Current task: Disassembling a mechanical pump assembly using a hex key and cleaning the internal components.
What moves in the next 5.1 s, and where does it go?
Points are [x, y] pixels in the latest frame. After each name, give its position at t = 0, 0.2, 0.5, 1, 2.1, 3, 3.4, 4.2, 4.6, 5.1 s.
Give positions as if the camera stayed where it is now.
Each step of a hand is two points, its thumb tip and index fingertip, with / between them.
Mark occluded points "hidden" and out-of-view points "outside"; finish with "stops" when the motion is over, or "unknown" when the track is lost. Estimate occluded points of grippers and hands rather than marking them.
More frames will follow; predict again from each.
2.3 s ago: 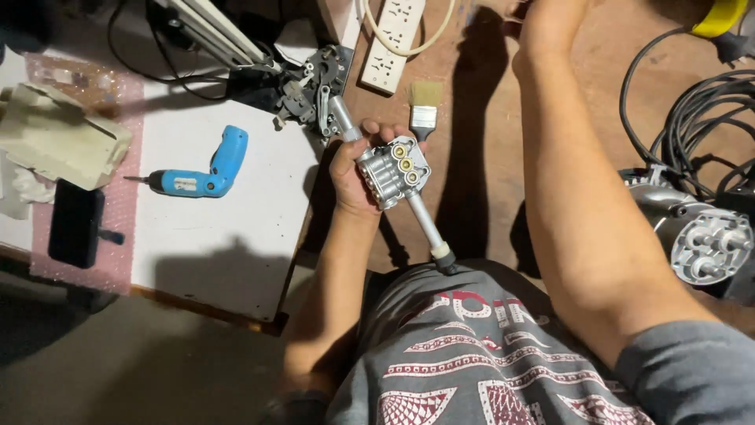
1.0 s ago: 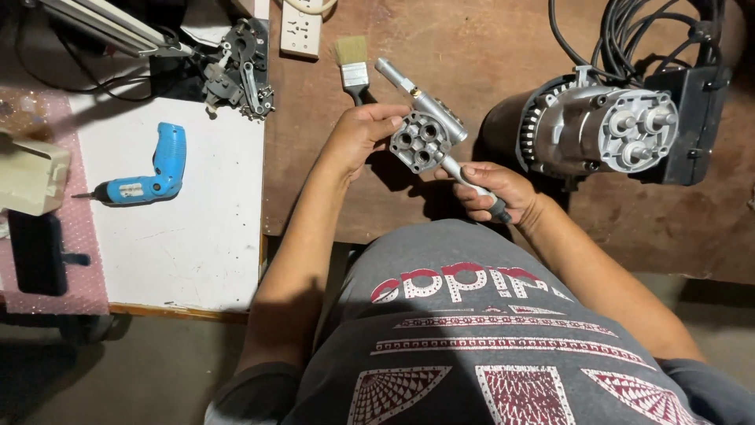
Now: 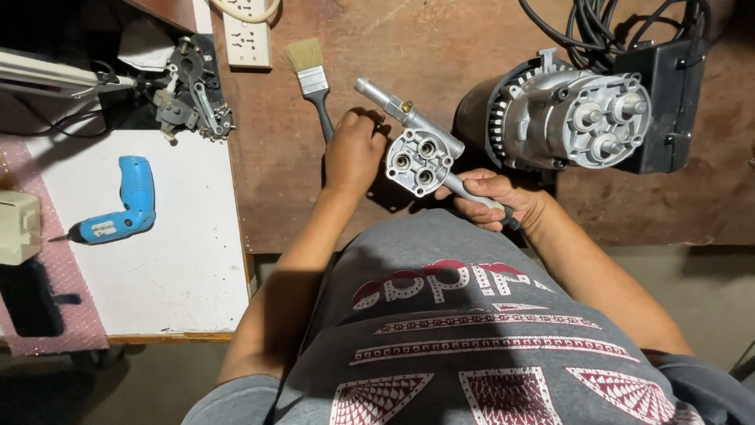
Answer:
silver pump head with pipes: [419, 159] [420, 175] [409, 194] [406, 184] [411, 189] stops
black hex key: hidden hidden hidden [440, 217] [440, 217] [440, 217] [447, 225] [438, 142] [431, 138] [431, 138]
left hand: [380, 134]/[379, 122] [390, 157]/[398, 149] [395, 191]/[391, 178] [393, 184]/[383, 171] [400, 217]/[395, 205] [437, 219]/[424, 201] [443, 217]/[427, 220] [423, 118]/[416, 125] [442, 192]/[437, 193] [418, 256]/[423, 255]
right hand: [468, 184]/[441, 195] [466, 193]/[450, 205] [445, 201]/[444, 208] [449, 183]/[447, 177] [568, 186]/[567, 174] [478, 187]/[471, 159] [491, 185]/[491, 166] [527, 177]/[520, 165] [522, 175]/[518, 162] [519, 168]/[522, 155]

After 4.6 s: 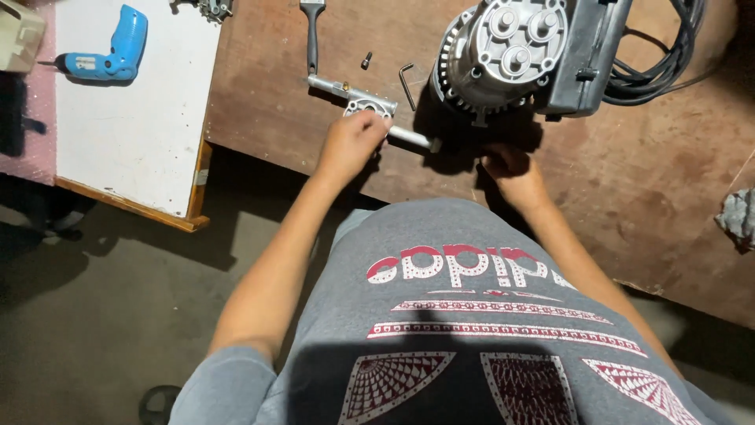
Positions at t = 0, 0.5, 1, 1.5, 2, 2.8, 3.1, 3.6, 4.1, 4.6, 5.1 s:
left hand: [390, 127]/[387, 131] [353, 191]/[361, 196] [273, 136]/[264, 148] [231, 20]/[230, 29] [261, 54]/[261, 55] [328, 59]/[336, 55] [476, 39]/[493, 11] [542, 38]/[525, 24] outside/[503, 9] [544, 12]/[530, 12] [481, 52]/[513, 46]
right hand: [484, 158]/[485, 146] [485, 154]/[493, 145] [504, 160]/[503, 155] [490, 162]/[502, 166] [491, 182]/[513, 181] [470, 154]/[471, 160] [472, 148]/[483, 144] [483, 139]/[480, 152] [482, 143]/[476, 146] [483, 145]/[475, 145] [703, 183]/[712, 175]

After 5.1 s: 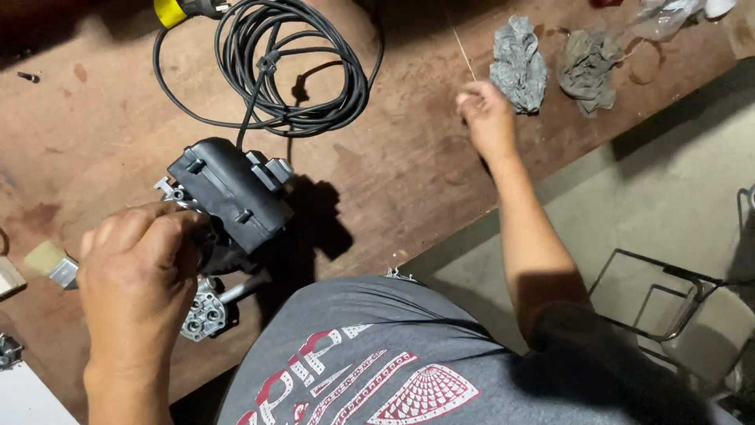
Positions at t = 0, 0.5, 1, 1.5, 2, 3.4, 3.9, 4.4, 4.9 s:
pump motor with black switch box and cord: [215, 218] [215, 218] [208, 216] [227, 224] [222, 217] [210, 212] [211, 229] [223, 232] [225, 235]
gray cleaning rag: [518, 66] [472, 91] [208, 169] [181, 162] [156, 155] [232, 167] [200, 140] [167, 140] [420, 80]
left hand: [182, 240]/[194, 222] [213, 261]/[131, 206] [240, 249]/[146, 202] [243, 234]/[145, 199] [252, 231]/[145, 200] [254, 233]/[129, 201] [278, 253]/[162, 235] [266, 291]/[211, 260] [179, 343]/[160, 326]
right hand: [461, 102]/[460, 92] [502, 80]/[502, 75] [241, 237]/[243, 236] [182, 233]/[195, 215] [157, 194]/[159, 176] [247, 203]/[231, 166] [215, 144]/[203, 115] [152, 111]/[156, 98] [366, 17]/outside

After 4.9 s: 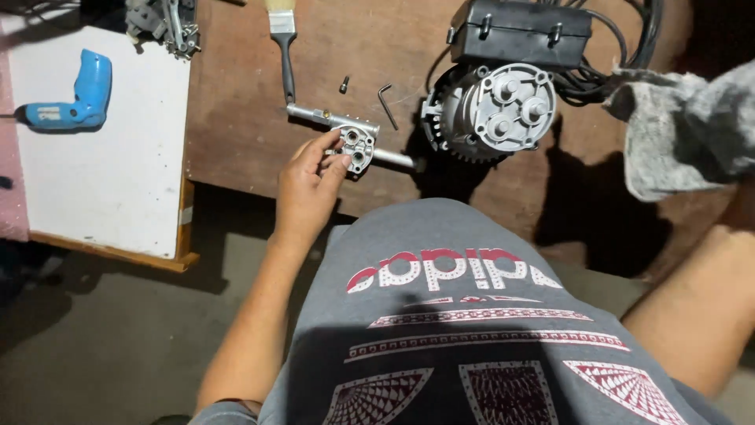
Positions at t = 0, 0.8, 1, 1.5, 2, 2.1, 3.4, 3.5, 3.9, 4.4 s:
gray cleaning rag: [684, 128] [607, 152] stops
left hand: [346, 160]/[341, 134] [350, 197]/[345, 178] [343, 200]/[340, 182] [332, 178]/[335, 160] [324, 167]/[330, 149] [322, 164]/[328, 146] [282, 145]/[299, 157] [296, 169]/[306, 175] [274, 185]/[278, 202] [280, 193]/[287, 201]
right hand: [725, 37]/[724, 8] [555, 163]/[563, 141] [543, 143]/[559, 116] [547, 113]/[550, 108] [496, 141]/[503, 132] [498, 137]/[503, 132] [439, 258]/[441, 265] [435, 260]/[435, 272] [470, 245]/[478, 243] [451, 207]/[467, 224]

